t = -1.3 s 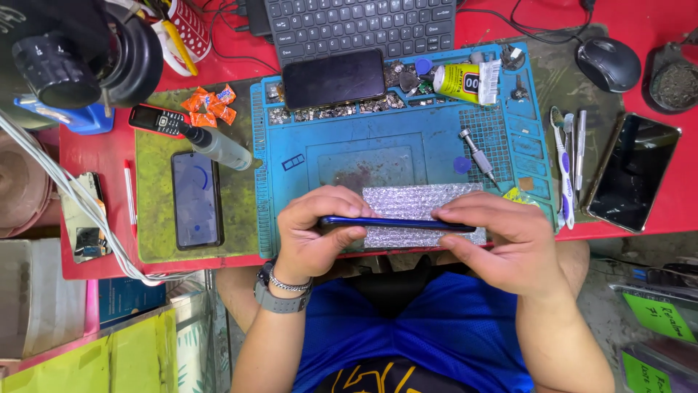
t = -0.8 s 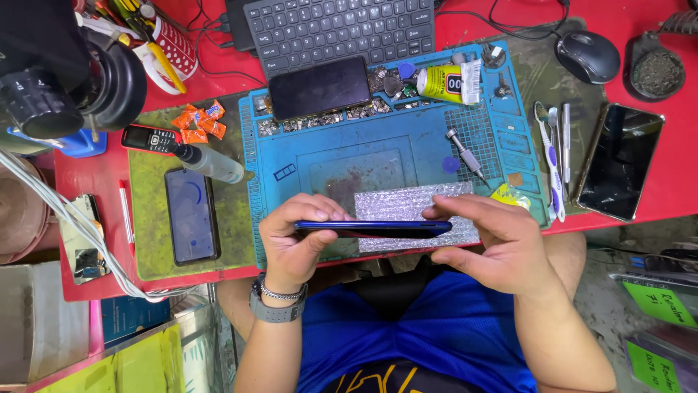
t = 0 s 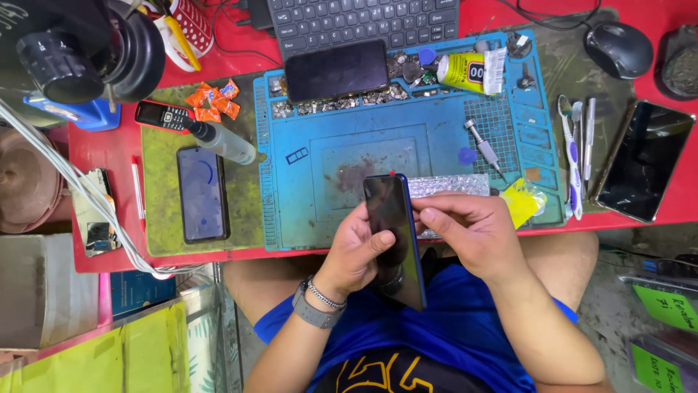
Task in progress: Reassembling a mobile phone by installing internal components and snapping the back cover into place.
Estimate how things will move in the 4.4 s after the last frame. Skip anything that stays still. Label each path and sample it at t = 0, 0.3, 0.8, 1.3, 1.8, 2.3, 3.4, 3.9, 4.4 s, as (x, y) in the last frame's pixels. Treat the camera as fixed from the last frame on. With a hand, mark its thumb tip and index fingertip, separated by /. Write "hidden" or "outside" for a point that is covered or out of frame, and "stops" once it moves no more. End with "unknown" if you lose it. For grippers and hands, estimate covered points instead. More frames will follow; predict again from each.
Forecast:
blue-edged smartphone with black screen: (395, 238) (387, 219) (380, 196) (389, 196) (438, 204) (409, 173) (388, 193) (380, 196) (384, 200)
silver bubble wrap sheet: (434, 193) (434, 193) (434, 193) (434, 193) (393, 204) (362, 202) (343, 214) stops
small SIM card tray: (297, 155) (297, 155) (297, 155) (297, 155) (297, 155) (297, 155) (343, 170) (339, 173) hidden
left hand: (401, 231)/(400, 201) (382, 211)/(384, 192) (365, 185)/(369, 174) (380, 191)/(378, 170) (390, 213)/(376, 181) (342, 194)/(334, 173) (333, 171)/(331, 179) (328, 173)/(326, 181) (347, 176)/(341, 183)
right hand: (427, 212)/(416, 205) (413, 229)/(408, 220) (419, 232)/(421, 188) (420, 221)/(416, 188) (437, 223)/(437, 220) (415, 191)/(412, 174) (389, 192)/(383, 185) (381, 194)/(379, 195) (384, 202)/(375, 184)

